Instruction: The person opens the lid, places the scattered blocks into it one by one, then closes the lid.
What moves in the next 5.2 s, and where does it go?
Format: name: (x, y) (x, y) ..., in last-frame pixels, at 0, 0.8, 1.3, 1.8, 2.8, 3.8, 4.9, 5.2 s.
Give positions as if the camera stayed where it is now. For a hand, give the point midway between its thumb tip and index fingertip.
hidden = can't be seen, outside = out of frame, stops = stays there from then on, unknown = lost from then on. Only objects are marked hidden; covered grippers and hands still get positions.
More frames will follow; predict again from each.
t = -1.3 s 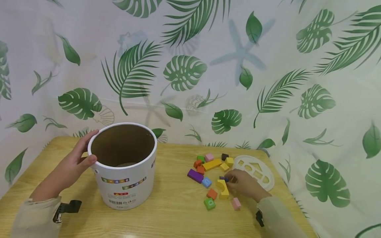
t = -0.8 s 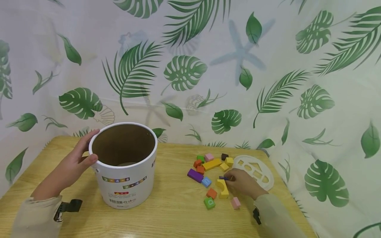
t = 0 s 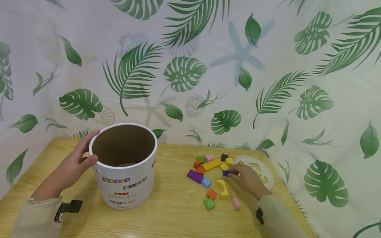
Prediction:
dark blue triangular block: (226, 173) (210, 151) (178, 139) (151, 136) (119, 144) hidden hidden hidden
right hand: (230, 170) (216, 151) (188, 140) (164, 137) (135, 142) (170, 138) (228, 161) (229, 166)

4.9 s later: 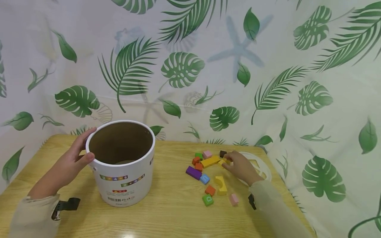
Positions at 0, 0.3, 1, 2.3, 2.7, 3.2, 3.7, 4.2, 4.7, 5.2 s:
yellow cube block: (222, 163) (222, 163) (221, 164) (220, 160) (213, 155) (201, 147) (178, 141) (155, 134) (134, 133) (115, 136)
right hand: (226, 158) (228, 163) (227, 164) (226, 161) (220, 155) (209, 148) (189, 142) (170, 137) (152, 135) (135, 138)

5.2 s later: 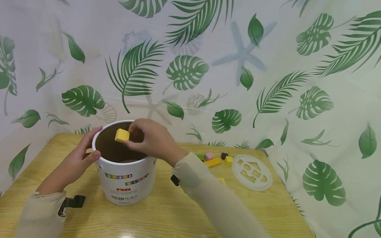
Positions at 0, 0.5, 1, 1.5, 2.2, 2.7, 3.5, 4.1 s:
yellow cube block: (122, 136) (117, 144) (116, 149) hidden hidden hidden hidden hidden
right hand: (140, 138) (136, 145) (135, 147) (135, 146) (135, 146) (136, 144) (151, 149) (210, 155)

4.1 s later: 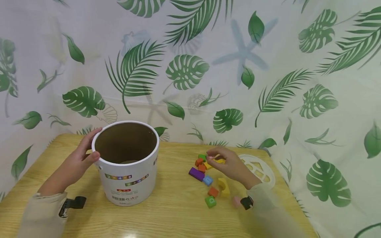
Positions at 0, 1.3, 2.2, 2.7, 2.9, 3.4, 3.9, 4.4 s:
pink wedge block: (236, 200) (236, 200) (237, 194) (237, 189) (236, 184) (230, 168) (209, 153) (176, 140)
right hand: (211, 155) (236, 185) (238, 183) (240, 180) (239, 176) (234, 164) (216, 150) (188, 139)

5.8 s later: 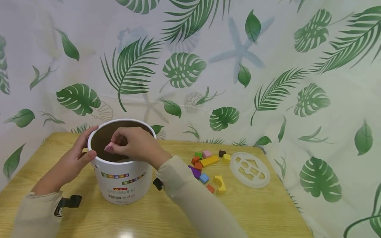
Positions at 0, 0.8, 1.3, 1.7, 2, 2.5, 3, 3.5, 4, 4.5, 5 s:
light blue cube block: (204, 178) (204, 178) (204, 178) (204, 178) (204, 178) (204, 178) (204, 178) (205, 178) (204, 177) (206, 174) (208, 167)
right hand: (125, 145) (126, 145) (126, 143) (127, 140) (146, 135) (199, 143) (210, 166) (210, 176) (211, 174) (213, 170) (214, 163)

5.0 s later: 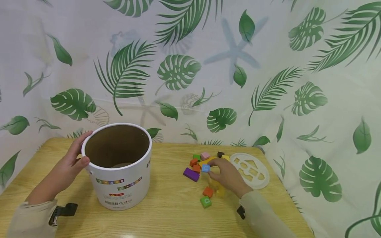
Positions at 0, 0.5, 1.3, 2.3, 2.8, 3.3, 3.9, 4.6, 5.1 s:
light blue cube block: (205, 169) (205, 155) (183, 139) (112, 131) (105, 140) (105, 147) hidden hidden hidden
right hand: (212, 164) (211, 153) (192, 138) (129, 133) (123, 141) (123, 145) (123, 147) (125, 143) (166, 137)

